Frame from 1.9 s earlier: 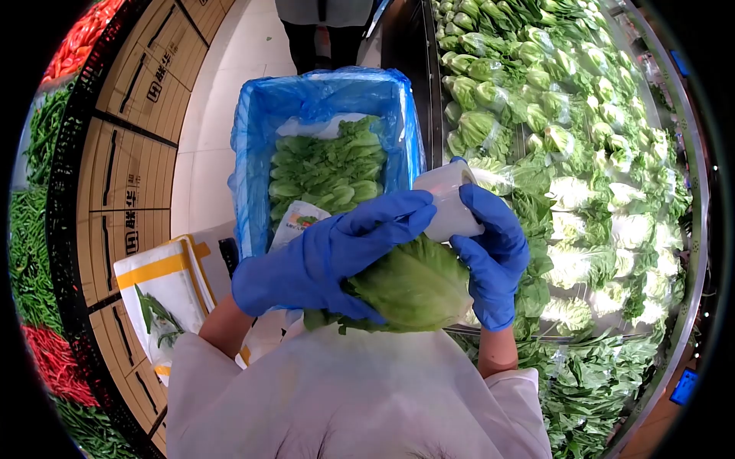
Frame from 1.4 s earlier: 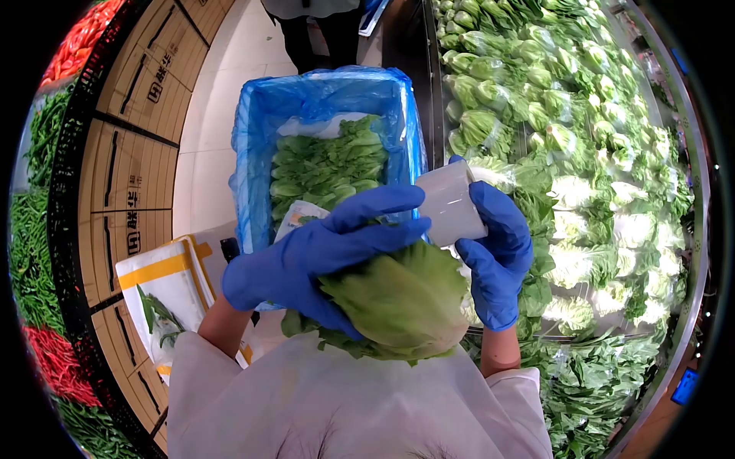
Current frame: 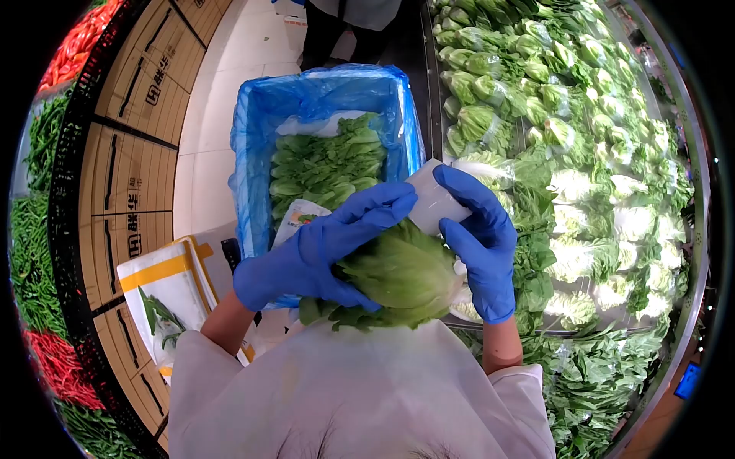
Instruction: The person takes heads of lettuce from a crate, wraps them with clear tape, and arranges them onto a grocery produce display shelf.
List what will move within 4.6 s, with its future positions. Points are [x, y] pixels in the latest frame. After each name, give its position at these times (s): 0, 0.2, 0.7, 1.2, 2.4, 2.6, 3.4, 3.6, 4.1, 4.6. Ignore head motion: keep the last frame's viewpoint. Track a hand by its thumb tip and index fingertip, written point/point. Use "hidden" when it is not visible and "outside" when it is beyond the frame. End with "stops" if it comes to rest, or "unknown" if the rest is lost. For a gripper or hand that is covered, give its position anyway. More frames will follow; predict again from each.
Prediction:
roll of clear tape: [435, 197] [434, 224] [446, 236] hidden [432, 271] [429, 315] [390, 212] [383, 207] [426, 268] [402, 224]
large leafy lettuce head: [393, 279] [357, 316] [357, 279] [382, 211] [364, 234] [363, 262] [401, 291] [389, 275] [355, 225] [396, 300]
left hand: [375, 308]/[408, 205] [341, 331]/[391, 222] [333, 267]/[354, 222] [386, 210]/[368, 161] [359, 222]/[375, 194] [353, 253]/[375, 232] [411, 292]/[420, 261] [393, 267]/[403, 245] [349, 211]/[358, 196] [406, 289]/[413, 268]
right hand: [443, 233]/[446, 176] [436, 235]/[432, 178] [439, 210]/[432, 207] [416, 208]/[421, 210] [439, 292]/[432, 262] [426, 336]/[410, 310] [399, 217]/[380, 209] [396, 226]/[374, 209] [432, 305]/[412, 252] [420, 249]/[395, 216]

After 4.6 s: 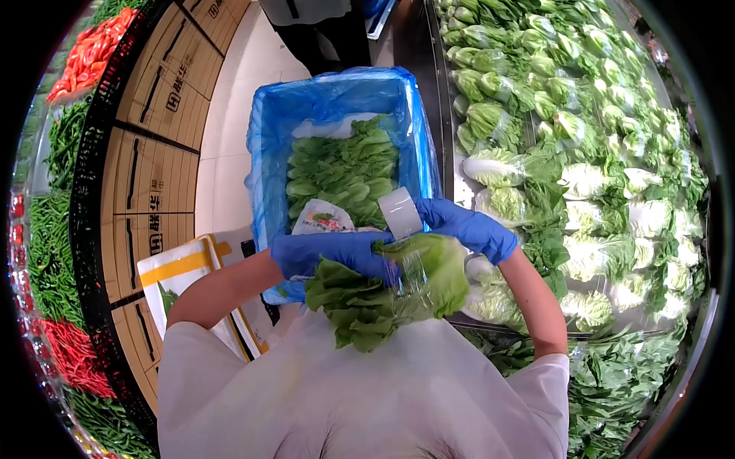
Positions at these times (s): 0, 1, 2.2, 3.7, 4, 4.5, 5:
roll of clear tape: [400, 213] hidden [414, 235] hidden [540, 240] [476, 221] [473, 238]
large leafy lettuce head: [390, 287] [369, 247] [380, 232] [211, 253] [338, 203] [395, 154] [486, 25]
left hand: [398, 274]/[410, 256] [366, 232]/[368, 192] [365, 210]/[368, 202] [266, 154]/[328, 151] [305, 167]/[337, 151] [376, 112]/[400, 126] [468, 5]/[480, 14]
right hand: [417, 238]/[394, 207] [412, 276]/[406, 232] [415, 268]/[410, 221] [399, 265]/[408, 257] [530, 172]/[499, 178] [490, 190]/[472, 194] [485, 223]/[475, 220]

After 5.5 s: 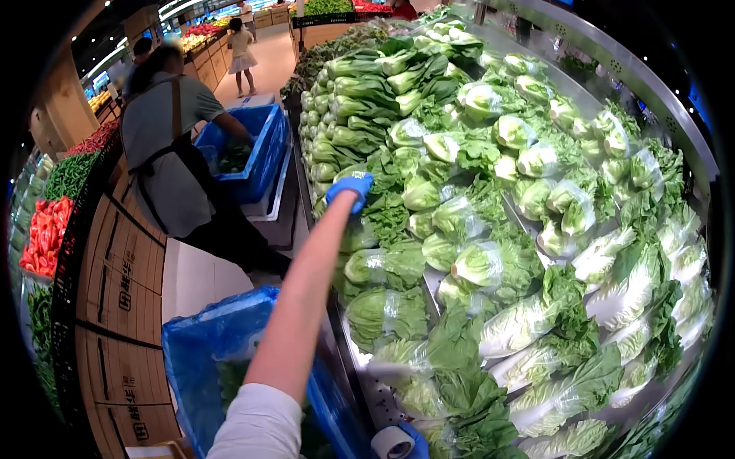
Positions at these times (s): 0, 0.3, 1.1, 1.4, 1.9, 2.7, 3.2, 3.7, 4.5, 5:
roll of clear tape: [393, 443] [386, 444] [371, 450] outside outside outside outside outside outside outside
pale romaine lettuce head: hidden hidden hidden hidden hidden hidden hidden hidden [266, 365] [283, 362]
left hand: [370, 179]/[355, 181] [358, 177]/[344, 158] [231, 347]/[236, 339] [273, 446]/[271, 439] [245, 402]/[239, 390] [282, 366]/[271, 345] [334, 454]/[327, 434] [235, 426]/[231, 418] [265, 379]/[249, 357] [295, 372]/[288, 355]
right hand: [400, 424]/[394, 424] [394, 431]/[388, 427] [383, 431]/[371, 430] [329, 448]/[319, 450] outside outside outside outside outside outside

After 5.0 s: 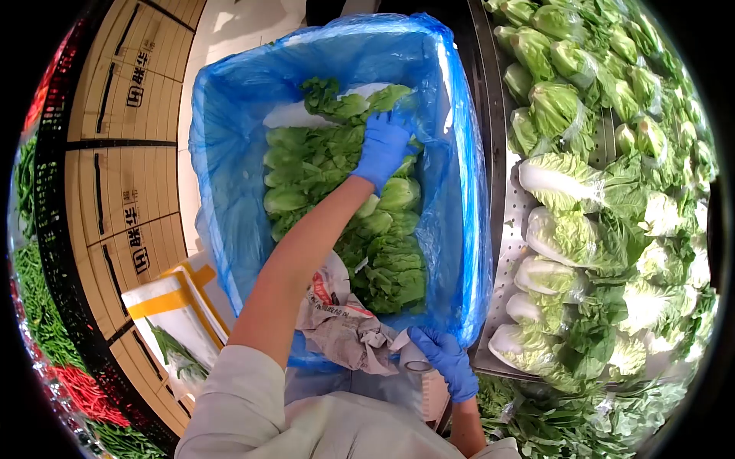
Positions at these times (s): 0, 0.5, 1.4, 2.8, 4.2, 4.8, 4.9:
roll of clear tape: [415, 356] [422, 352] [399, 293] hidden [418, 332] [467, 330] [499, 327]
pale romaine lettuce head: [397, 133] [357, 159] [387, 250] [412, 209] [431, 258] [493, 257] [531, 255]
green romaine lettuce head: [393, 157] [393, 157] [398, 167] [353, 235] [338, 291] [349, 283] [349, 318]
left hand: [410, 151]/[409, 124] [369, 179]/[359, 132] [396, 163]/[419, 162] [346, 266]/[324, 221] [362, 362]/[289, 280] [354, 381]/[238, 335] [333, 406]/[251, 355]
right hand: [416, 333]/[410, 335] [419, 332]/[416, 328] [400, 276]/[398, 253] [400, 245]/[420, 218] [420, 318]/[459, 268] [480, 313]/[516, 269] [519, 311]/[555, 261]

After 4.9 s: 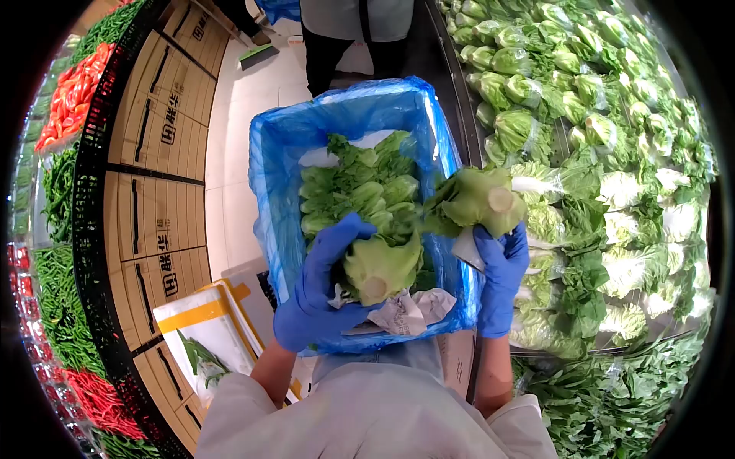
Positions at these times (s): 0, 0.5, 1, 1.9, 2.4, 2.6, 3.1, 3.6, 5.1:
roll of clear tape: [471, 249] [476, 279] [480, 314] [503, 319] [481, 251] [468, 252] [426, 272] [443, 285] [480, 241]
pale romaine lettuce head: [477, 203] [441, 256] [431, 280] [395, 239] [464, 340] [474, 341] [476, 359] [499, 363] [514, 303]
green romaine lettuce head: [381, 266] [402, 307] [381, 288] [331, 245] [383, 357] [399, 364] [392, 374] [421, 381] [471, 316]
left hand: [380, 288]/[352, 222] [413, 317]/[415, 227] [386, 292]/[396, 241] [336, 270]/[356, 237] [409, 332]/[435, 284] [397, 349]/[429, 292] [383, 360]/[429, 307] [400, 406]/[467, 330] [473, 339]/[475, 262]
right hand: [477, 232]/[496, 208] [436, 291]/[450, 243] [474, 292]/[462, 259] [522, 284]/[497, 259] [494, 282]/[505, 221] [469, 291]/[493, 224] [499, 286]/[493, 264] [451, 298]/[440, 268] [494, 273]/[489, 254]

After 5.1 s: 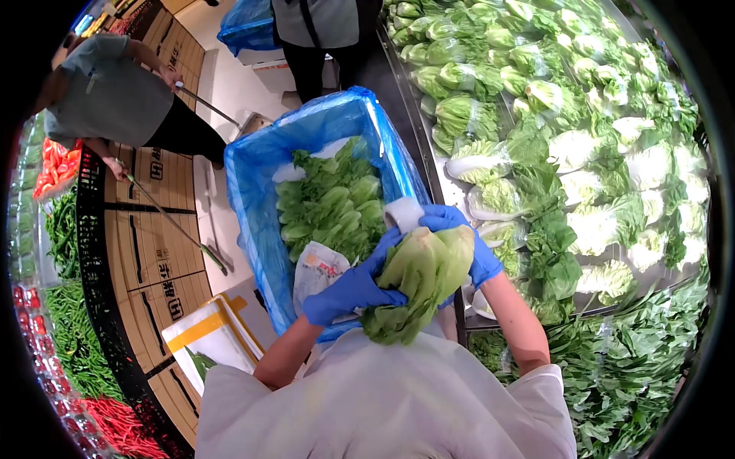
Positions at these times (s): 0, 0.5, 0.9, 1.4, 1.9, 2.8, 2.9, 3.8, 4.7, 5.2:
roll of clear tape: [404, 216] [465, 264] [437, 245] [446, 225] [451, 224] [431, 241] [435, 239] [475, 274] [454, 260] [446, 255]
pale romaine lettuce head: [446, 266] [421, 241] [431, 220] [438, 197] [433, 194] [428, 193] [430, 194] [434, 241] [472, 320] [455, 332]
green romaine lettuce head: [405, 281] [389, 245] [404, 236] [411, 215] [405, 215] [396, 214] [398, 215] [377, 245] [422, 312] [424, 331]
left hand: [407, 301]/[405, 235] [394, 256]/[393, 216] [396, 243]/[394, 205] [421, 221]/[394, 186] [416, 224]/[390, 189] [415, 230]/[381, 189] [416, 228]/[380, 187] [369, 245]/[392, 238] [421, 328]/[444, 286] [440, 342]/[456, 298]
right hand: [424, 242]/[416, 226] [466, 251]/[465, 241] [420, 238]/[447, 236] [423, 225]/[454, 215] [431, 223]/[452, 213] [408, 256]/[440, 233] [414, 257]/[440, 227] [454, 298]/[471, 268] [467, 289]/[451, 270] [456, 285]/[431, 259]

